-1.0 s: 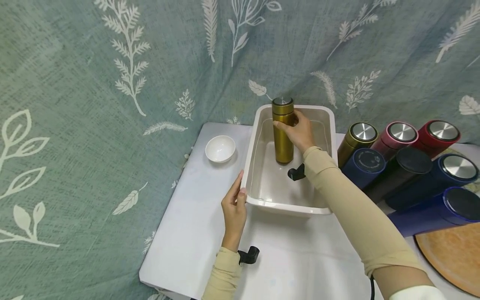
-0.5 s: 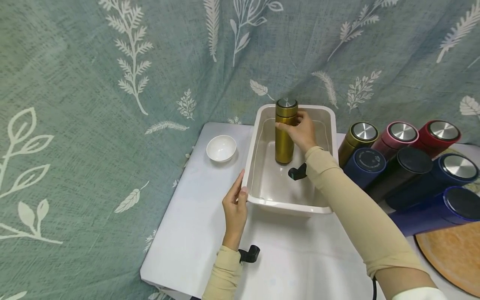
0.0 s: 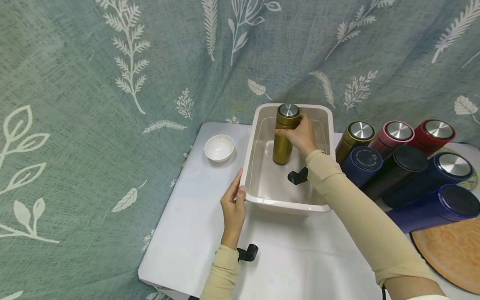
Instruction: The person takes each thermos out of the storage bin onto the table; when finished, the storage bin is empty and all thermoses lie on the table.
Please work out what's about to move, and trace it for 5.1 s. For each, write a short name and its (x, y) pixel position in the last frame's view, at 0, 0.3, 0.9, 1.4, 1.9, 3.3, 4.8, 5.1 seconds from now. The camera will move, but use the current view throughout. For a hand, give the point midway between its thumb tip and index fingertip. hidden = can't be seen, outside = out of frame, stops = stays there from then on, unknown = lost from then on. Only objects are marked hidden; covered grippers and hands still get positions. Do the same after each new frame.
gold thermos with silver lid: (285, 134) (283, 139) (284, 144) (286, 144) (293, 131) (388, 171) (386, 204) (386, 206)
right hand: (277, 122) (273, 127) (272, 132) (274, 129) (281, 118) (384, 163) (383, 192) (383, 195)

